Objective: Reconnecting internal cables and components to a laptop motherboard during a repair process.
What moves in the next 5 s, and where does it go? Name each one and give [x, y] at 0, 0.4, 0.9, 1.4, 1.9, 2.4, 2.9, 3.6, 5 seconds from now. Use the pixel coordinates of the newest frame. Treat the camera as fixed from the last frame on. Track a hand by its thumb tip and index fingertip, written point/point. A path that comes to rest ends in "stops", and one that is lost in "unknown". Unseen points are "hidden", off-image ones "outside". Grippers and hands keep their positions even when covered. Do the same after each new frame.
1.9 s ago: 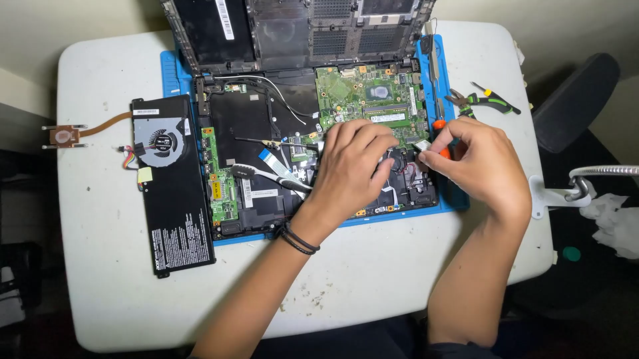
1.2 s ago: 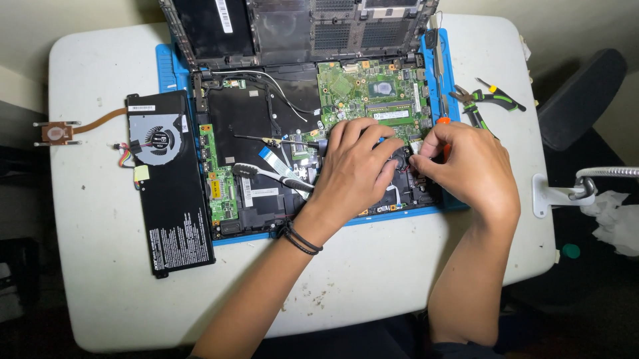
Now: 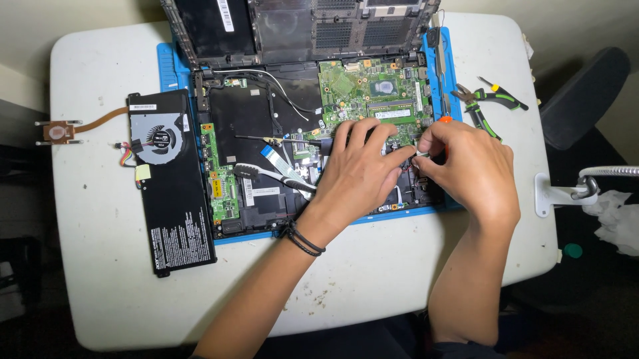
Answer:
small green wireless card with white label: [422, 153] [421, 149] [420, 147] [420, 147] [419, 145] [419, 146] [421, 148] [427, 145] [406, 147]
left hand: [397, 168]/[407, 153] [396, 169]/[409, 149] [397, 170]/[411, 145] [398, 170]/[409, 149] [397, 169]/[410, 147] [398, 171]/[409, 149] [397, 171]/[410, 147] [397, 170]/[407, 145] [409, 160]/[405, 135]
right hand: [420, 163]/[428, 154] [422, 163]/[425, 144] [420, 159]/[425, 147] [420, 160]/[425, 149] [415, 158]/[428, 146] [413, 159]/[427, 145] [421, 159]/[431, 150] [429, 157]/[446, 152] [422, 147]/[415, 142]

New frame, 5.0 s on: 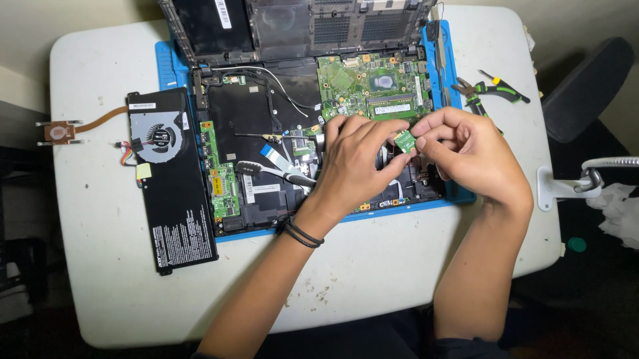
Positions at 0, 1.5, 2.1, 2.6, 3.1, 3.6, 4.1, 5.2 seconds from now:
small green wireless card with white label: [405, 142] [419, 142] [414, 133] [413, 126] [423, 141] stops
left hand: [409, 154]/[404, 129] [416, 160]/[411, 134] [409, 143]/[412, 124] [404, 140]/[410, 124] [412, 154]/[412, 133] [416, 155]/[411, 136] [418, 153]/[410, 137] [415, 151]/[410, 142]
right hand: [421, 141]/[414, 136] [428, 141]/[433, 159] [417, 136]/[418, 136] [409, 137]/[420, 124] [429, 144]/[435, 130] [432, 143]/[431, 136] [435, 142]/[429, 133] [432, 156]/[432, 139]

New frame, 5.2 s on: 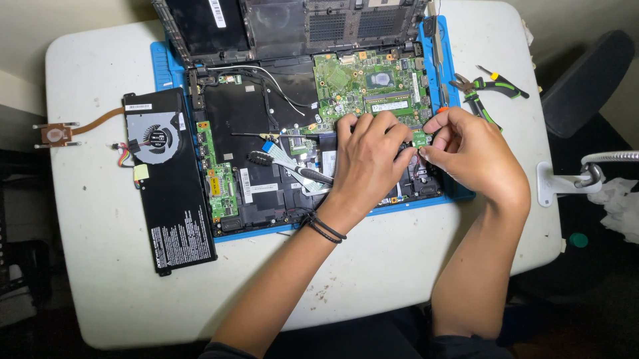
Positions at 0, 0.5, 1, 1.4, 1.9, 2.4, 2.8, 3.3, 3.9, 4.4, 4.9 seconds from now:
black and white toothbrush: [307, 173] [307, 173] [307, 173] [307, 173] [307, 173] [307, 173] [307, 173] [307, 173] [313, 189] stops
left hand: [412, 148]/[407, 139] [412, 147]/[408, 137] [413, 147]/[407, 139] [413, 150]/[406, 140] [414, 151]/[408, 138] [414, 149]/[409, 133] [413, 150]/[407, 140] [415, 152]/[408, 136] [327, 165]/[336, 150] [303, 174]/[298, 175] [298, 167]/[297, 142]
right hand: [430, 153]/[430, 136] [437, 151]/[423, 144] [433, 150]/[426, 143] [427, 150]/[431, 144] [432, 148]/[434, 154] [431, 148]/[428, 144] [427, 148]/[432, 150] [433, 150]/[434, 149] [436, 151]/[432, 144] [433, 152]/[429, 138] [433, 149]/[425, 147]

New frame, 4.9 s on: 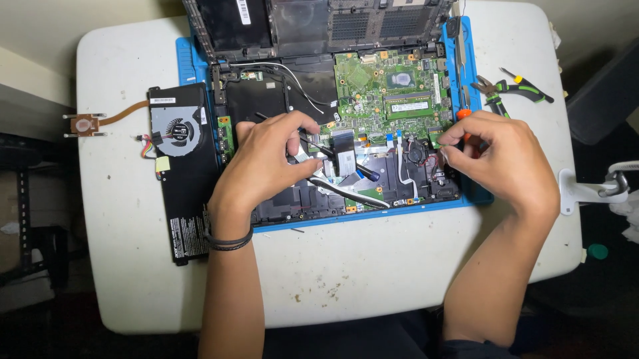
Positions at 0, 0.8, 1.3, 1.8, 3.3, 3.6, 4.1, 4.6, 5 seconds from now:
small green wireless card with white label: [438, 142] [389, 105] [290, 112] [274, 104] [314, 128] [318, 129] [320, 129] [314, 132] [306, 135]
thin dark-handled screwdriver with screws stuck on its shaft: [318, 147] [318, 147] [318, 147] [315, 139] [321, 117] [323, 116] [326, 119] [321, 119] [316, 122]
left hand: [316, 165]/[315, 141] [289, 132]/[302, 133] [285, 119]/[285, 114] [268, 114]/[271, 87] [314, 135]/[305, 125] [316, 142]/[311, 124] [299, 144]/[303, 128] [284, 147]/[297, 134] [292, 148]/[286, 144]
right hand: [453, 152]/[444, 149] [402, 102]/[400, 98] [315, 133]/[314, 117] [325, 149]/[324, 138] [319, 143]/[316, 116] [325, 141]/[324, 120] [329, 141]/[328, 121] [322, 144]/[322, 124] [314, 146]/[313, 125]

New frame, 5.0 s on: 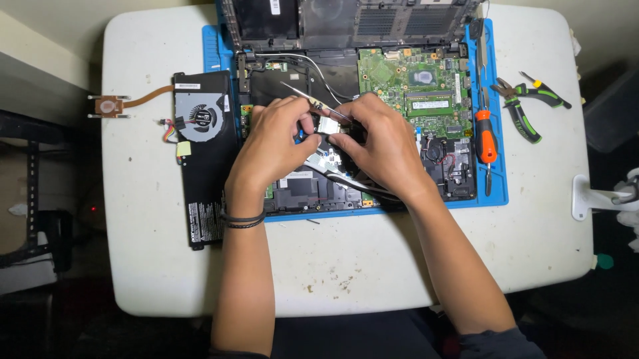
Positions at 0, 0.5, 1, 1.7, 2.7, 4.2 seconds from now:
left hand: [314, 139]/[308, 134] [318, 142]/[319, 126] [316, 144]/[319, 125] [319, 141]/[325, 122] stops
right hand: [336, 137]/[337, 117] [332, 139]/[333, 119] [348, 125]/[344, 115] stops

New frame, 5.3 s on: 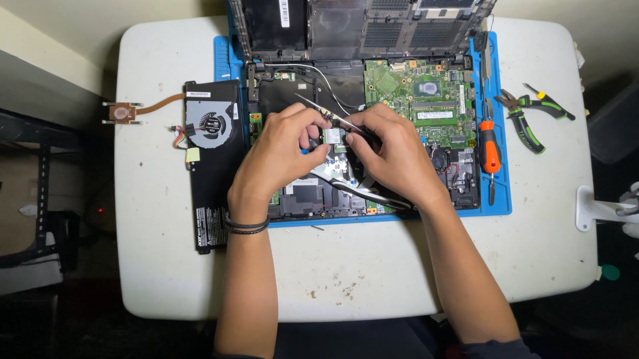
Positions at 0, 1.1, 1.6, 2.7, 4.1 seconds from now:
thin dark-handled screwdriver with screws stuck on its shaft: [348, 124] [353, 106] [358, 103] [345, 98] [347, 98]
left hand: [324, 148]/[327, 129] [329, 103]/[330, 86] [334, 111]/[329, 89] [315, 102]/[311, 100] [315, 99]/[316, 99]
right hand: [351, 135]/[346, 127] [368, 113]/[362, 102] [375, 104]/[372, 94] [371, 106]/[364, 90] [375, 104]/[365, 93]

